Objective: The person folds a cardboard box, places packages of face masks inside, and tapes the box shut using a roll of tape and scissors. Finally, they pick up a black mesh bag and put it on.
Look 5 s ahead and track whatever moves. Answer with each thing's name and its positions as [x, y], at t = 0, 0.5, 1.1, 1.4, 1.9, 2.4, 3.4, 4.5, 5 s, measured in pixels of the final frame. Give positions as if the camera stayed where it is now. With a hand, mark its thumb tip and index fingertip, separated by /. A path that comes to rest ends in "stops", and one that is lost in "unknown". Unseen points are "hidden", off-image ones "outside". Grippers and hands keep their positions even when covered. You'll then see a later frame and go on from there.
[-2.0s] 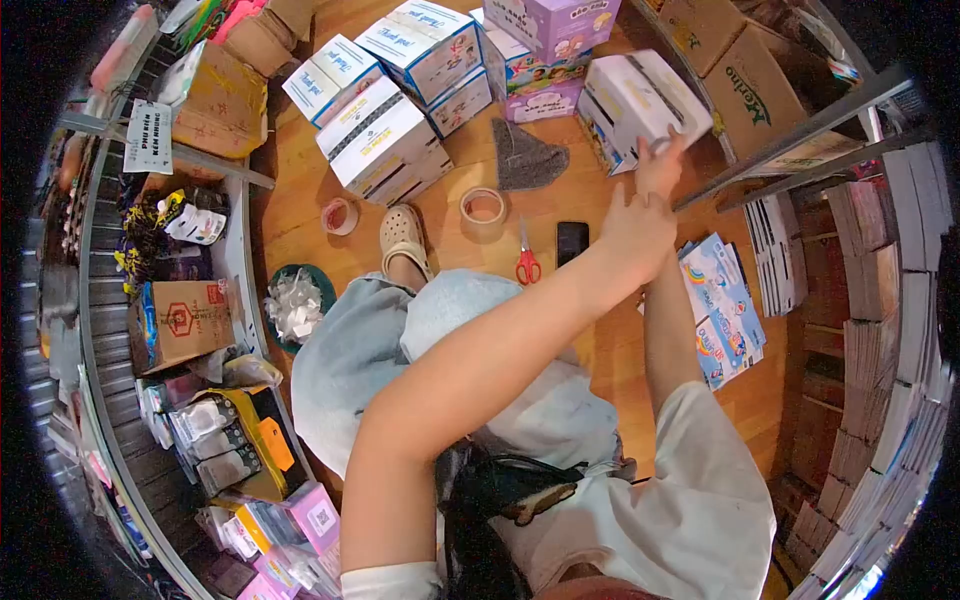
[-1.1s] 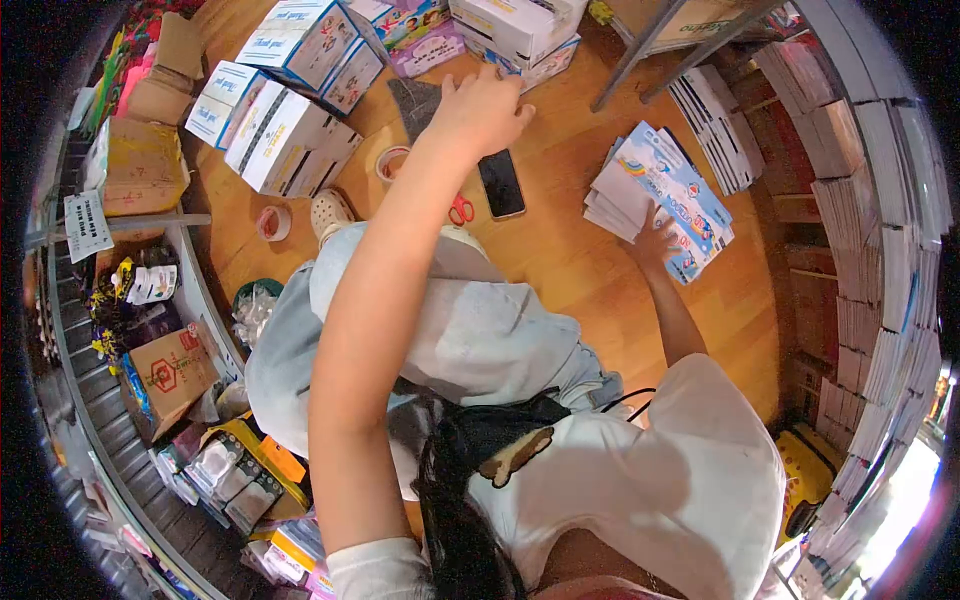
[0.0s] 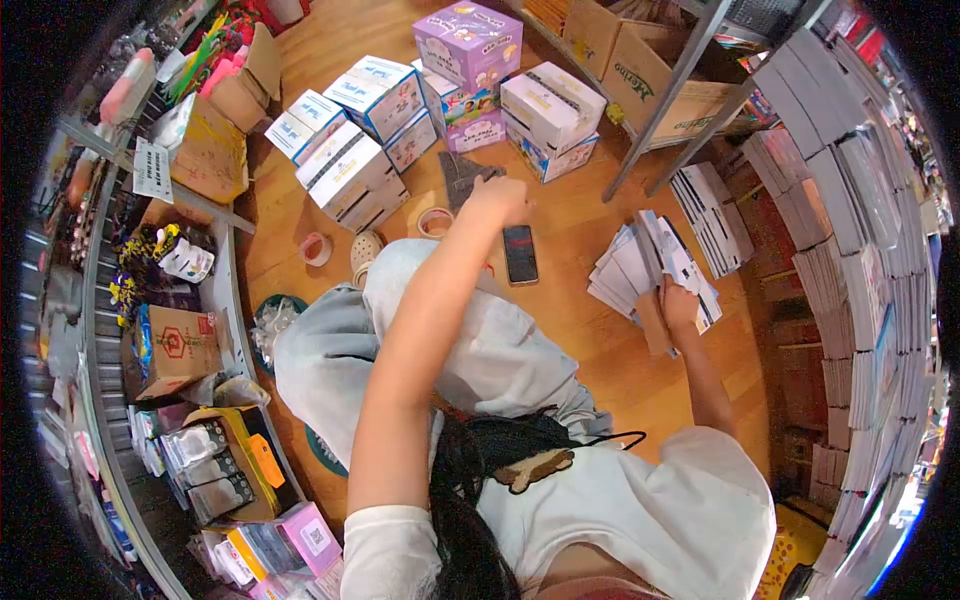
blue and white Umino cardboard box: [665, 273] [630, 299] hidden hidden [131, 565] [125, 386] [258, 285] [362, 281] [375, 284]
left hand: [531, 207]/[515, 201] [620, 294]/[569, 228] [571, 415]/[447, 222] [367, 518]/[313, 418] [264, 341]/[196, 283] [266, 273]/[253, 244] [257, 283]/[267, 283] [388, 315]/[397, 311] [388, 326]/[395, 299]
right hand: [665, 286]/[669, 283] [644, 301]/[638, 279] [610, 295]/[568, 259] [451, 379]/[380, 321] [220, 339]/[217, 240] [295, 221]/[309, 228] [378, 234]/[396, 240] [437, 271]/[447, 276] [442, 272]/[447, 270]

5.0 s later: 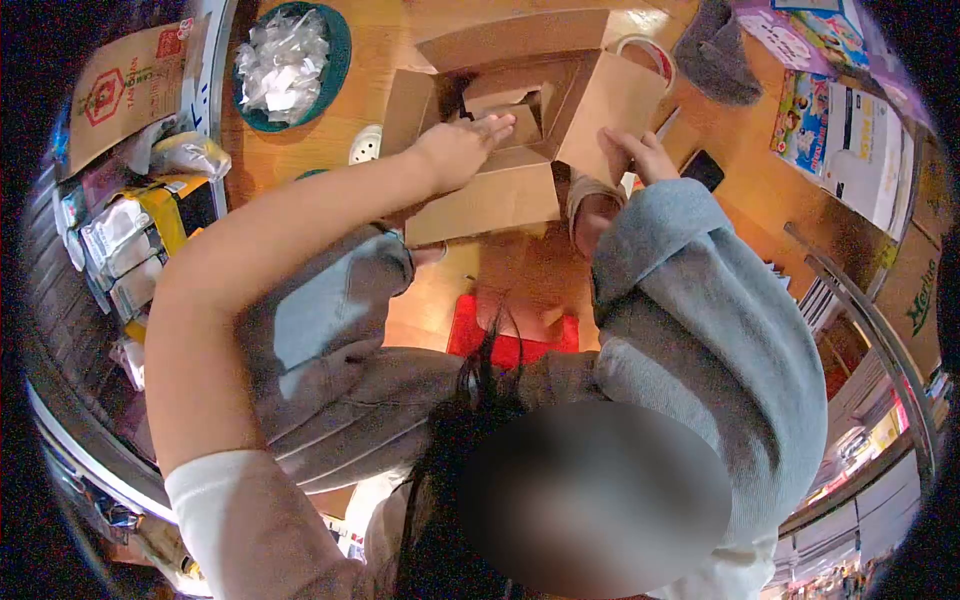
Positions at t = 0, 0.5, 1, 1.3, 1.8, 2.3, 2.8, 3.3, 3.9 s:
blue and white Umino cardboard box: [513, 127] [506, 120] [503, 124] [493, 128] [497, 126] [503, 127] [502, 125] [497, 123] [504, 116]
left hand: [470, 158]/[508, 122] [478, 150]/[513, 114] [483, 139]/[513, 112] [497, 123]/[504, 90] [488, 119]/[490, 103] [465, 91]/[470, 85] [461, 144]/[461, 131] [460, 146]/[467, 118] [499, 118]/[522, 99]
right hand: [605, 143]/[608, 136] [605, 126]/[612, 108] [611, 114]/[654, 74] [584, 132]/[568, 109] [566, 116]/[536, 95] [577, 105]/[549, 99] [518, 84]/[529, 80] [504, 108]/[490, 99] [549, 79]/[546, 73]

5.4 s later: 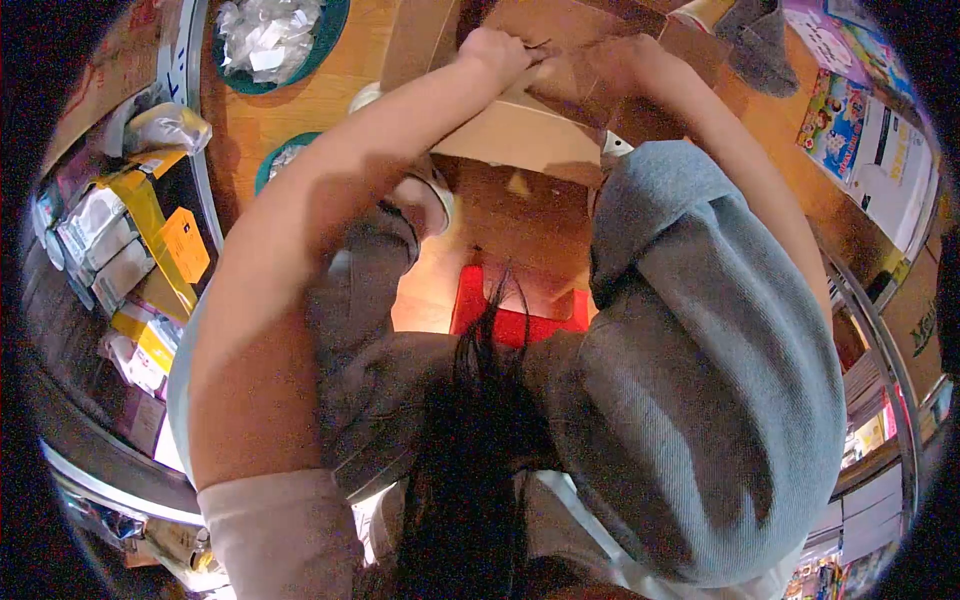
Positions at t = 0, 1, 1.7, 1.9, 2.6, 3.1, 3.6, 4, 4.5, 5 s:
blue and white Umino cardboard box: [540, 78] [528, 80] [530, 63] [519, 79] [530, 87] [464, 87] stops
white and navy face mask pack: [90, 210] [90, 210] [90, 210] [90, 210] [90, 210] [90, 210] [90, 210] [90, 210] [95, 220] [98, 239]
white and navy face mask pack: [108, 244] [108, 244] [108, 244] [108, 244] [108, 244] [108, 244] [108, 244] [108, 244] [117, 241] [180, 248]
left hand: [514, 60]/[554, 51] [474, 90]/[508, 69] [472, 96]/[489, 82] [404, 127]/[416, 114] [398, 150]/[426, 105] [229, 189]/[247, 166] [128, 281]/[123, 269] [78, 274]/[69, 284] [79, 288]/[76, 283] [67, 343]/[69, 338]
right hand: [608, 82]/[603, 66] [559, 94]/[565, 83] [571, 74]/[556, 57] [569, 61]/[565, 54] [680, 102]/[673, 84] [769, 87]/[755, 82] unknown

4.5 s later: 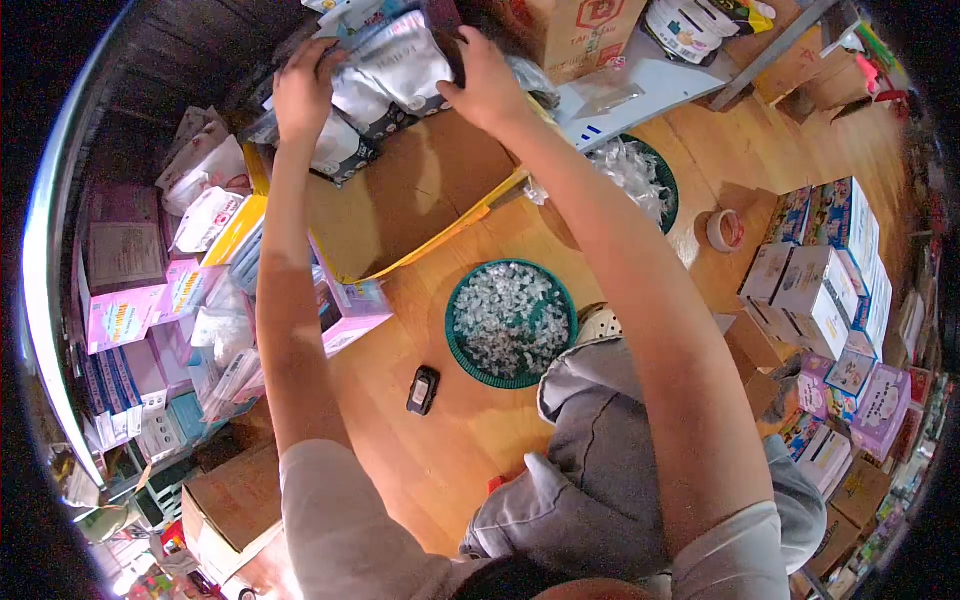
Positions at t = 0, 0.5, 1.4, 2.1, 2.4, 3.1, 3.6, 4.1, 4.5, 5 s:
blue and white Umino cardboard box: [753, 360] [753, 360] [753, 360] [735, 387] [731, 382] [728, 378] stops
white and navy face mask pack: [405, 63] [414, 85] [762, 356] [725, 358] [729, 357] [712, 353] [701, 348] [703, 346] [703, 345] [719, 354]
white and navy face mask pack: [360, 102] [367, 201] [367, 201] [367, 201] [367, 201] [367, 201] [367, 201] [367, 201] [385, 179] [716, 139]
left hand: [335, 54]/[337, 44] [317, 43]/[306, 45] [630, 219]/[624, 192] [717, 339]/[704, 327] [713, 331]/[698, 322] [708, 330]/[696, 317] [709, 329]/[694, 316] [456, 158]/[445, 138] [397, 216]/[388, 181] [725, 253]/[715, 236]
right hand: [434, 85]/[461, 33] [431, 95]/[455, 78] [779, 371]/[779, 361] [733, 348]/[744, 330] [724, 377]/[734, 348] [696, 372]/[708, 343] [681, 380]/[700, 347] [683, 376]/[701, 342] [686, 378]/[701, 343] [732, 374]/[734, 352]

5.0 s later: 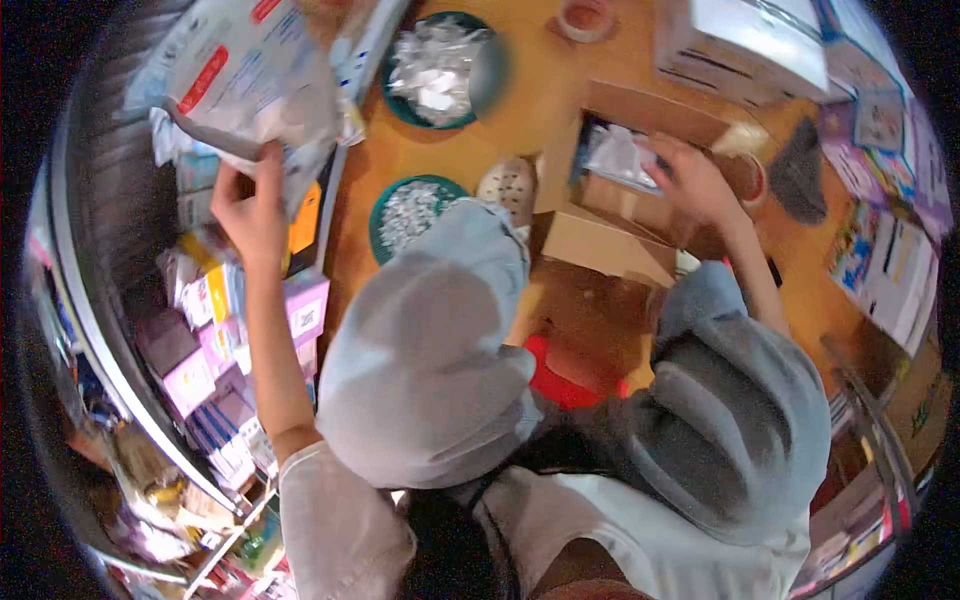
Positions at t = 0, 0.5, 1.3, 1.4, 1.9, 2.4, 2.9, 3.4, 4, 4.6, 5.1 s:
white and navy face mask pack: [240, 78] [651, 194] [628, 202] [632, 202] [627, 194] [649, 199] [649, 199] [649, 199] [649, 199] hidden hidden
left hand: [270, 143]/[267, 137] [622, 200]/[665, 182] [606, 215]/[623, 194] [611, 217]/[638, 197] [656, 228]/[639, 216] [614, 146]/[616, 150] [580, 237]/[599, 173] [576, 234]/[599, 194] [592, 228]/[607, 196] [582, 178]/[564, 160] [584, 172]/[597, 126]
right hand: [649, 172]/[641, 143] [744, 185]/[743, 174] [737, 191]/[729, 188] [739, 190]/[729, 186] [736, 191]/[727, 193] [732, 195]/[724, 181] [697, 203]/[684, 193] [741, 157]/[745, 133] [673, 200]/[675, 193] [723, 154]/[697, 148] [676, 187]/[670, 164]

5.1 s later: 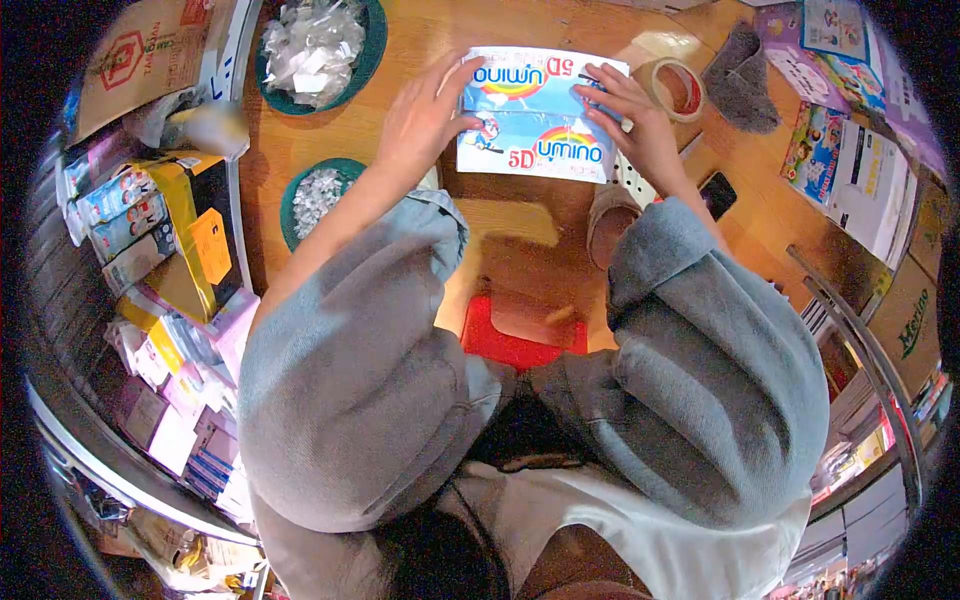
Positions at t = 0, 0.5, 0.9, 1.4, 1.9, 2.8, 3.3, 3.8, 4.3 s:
large clear tape roll: [672, 91] [672, 91] [672, 91] [680, 86] [634, 91] [573, 114] [571, 108] [555, 87] [552, 80]
left hand: [477, 119]/[480, 63] [494, 140]/[527, 100] [499, 149]/[526, 102] [499, 151]/[525, 100] [501, 151]/[526, 101] [520, 112]/[543, 71] [517, 123]/[542, 84] [511, 122]/[515, 60] [520, 104]/[522, 65]
right hand: [592, 112]/[580, 87] [588, 109]/[577, 87] [715, 92]/[724, 85] [696, 104]/[686, 102] [676, 108]/[649, 85] [622, 123]/[590, 92] [618, 114]/[587, 92] [605, 79]/[579, 97] [588, 81]/[561, 84]

